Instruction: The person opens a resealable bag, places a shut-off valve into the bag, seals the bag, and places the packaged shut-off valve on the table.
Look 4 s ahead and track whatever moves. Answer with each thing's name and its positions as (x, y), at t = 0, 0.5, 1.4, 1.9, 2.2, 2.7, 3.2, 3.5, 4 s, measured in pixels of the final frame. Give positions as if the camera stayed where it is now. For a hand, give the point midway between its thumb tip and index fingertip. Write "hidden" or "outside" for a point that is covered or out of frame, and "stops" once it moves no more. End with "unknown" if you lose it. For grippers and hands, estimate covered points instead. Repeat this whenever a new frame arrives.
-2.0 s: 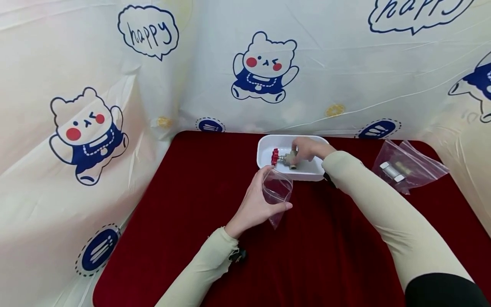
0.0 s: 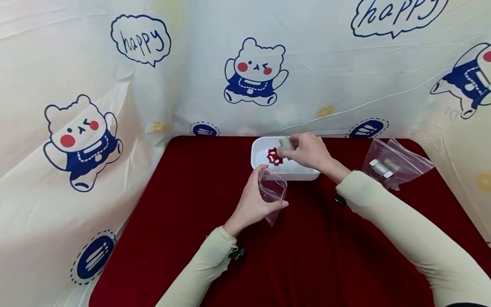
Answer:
shut-off valve with red handwheel: (282, 151) (286, 152) (286, 159) (280, 171) (278, 174) (276, 179) (274, 182) stops
right hand: (277, 151) (281, 153) (282, 157) (276, 169) (274, 174) (271, 178) (272, 182) stops

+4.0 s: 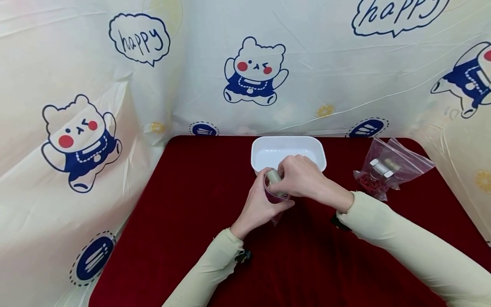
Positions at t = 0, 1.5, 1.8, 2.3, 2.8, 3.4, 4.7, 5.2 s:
shut-off valve with red handwheel: (274, 184) (271, 191) (269, 193) (268, 196) (269, 204) (271, 210) (277, 215) (278, 216)
clear resealable plastic bag: (276, 198) (276, 206) (275, 207) (274, 209) (273, 203) (271, 207) (277, 211) (278, 212)
left hand: (278, 186) (277, 190) (277, 190) (276, 194) (268, 192) (260, 190) (263, 212) (260, 210)
right hand: (275, 184) (272, 193) (271, 195) (270, 198) (268, 193) (276, 217) (284, 203) (283, 211)

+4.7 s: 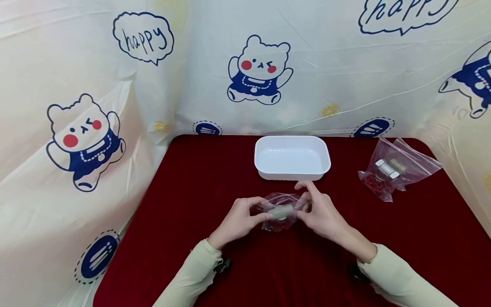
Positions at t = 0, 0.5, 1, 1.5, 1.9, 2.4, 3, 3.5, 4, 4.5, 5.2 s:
left hand: (266, 213) (264, 210) (267, 214) (263, 203) (259, 202) stops
right hand: (287, 203) (287, 212) (296, 209) (301, 205) (299, 205) (271, 201) (262, 203) (264, 204) (266, 203) (270, 204) (273, 204)

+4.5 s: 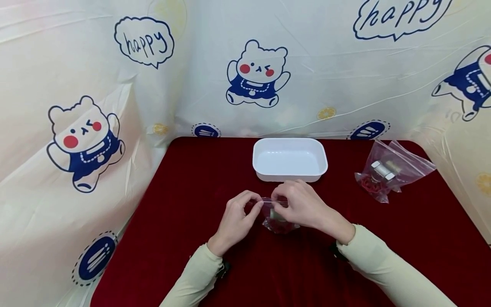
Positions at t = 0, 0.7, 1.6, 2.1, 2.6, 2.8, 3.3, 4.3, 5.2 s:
left hand: (256, 203) (256, 203) (256, 203) (256, 203) (255, 204) (256, 204) (256, 203) (276, 206) (258, 204)
right hand: (267, 204) (271, 204) (278, 205) (280, 205) (284, 205) (285, 204) (292, 204) (283, 208) (281, 207)

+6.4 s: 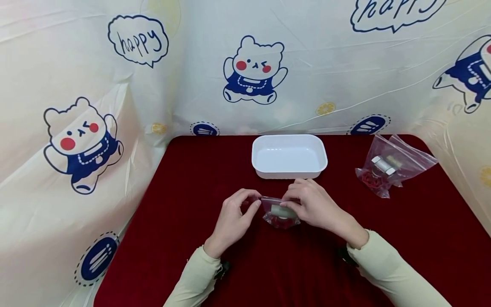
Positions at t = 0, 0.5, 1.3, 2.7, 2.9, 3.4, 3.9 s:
shut-off valve with red handwheel: (282, 214) (286, 211) (296, 204) (326, 192) (330, 190) (349, 183) (360, 179)
clear resealable plastic bag: (281, 212) (285, 209) (294, 201) (324, 188) (328, 187) (347, 180) (360, 176)
right hand: (275, 207) (278, 203) (290, 195) (323, 181) (330, 179) (349, 172) (362, 168)

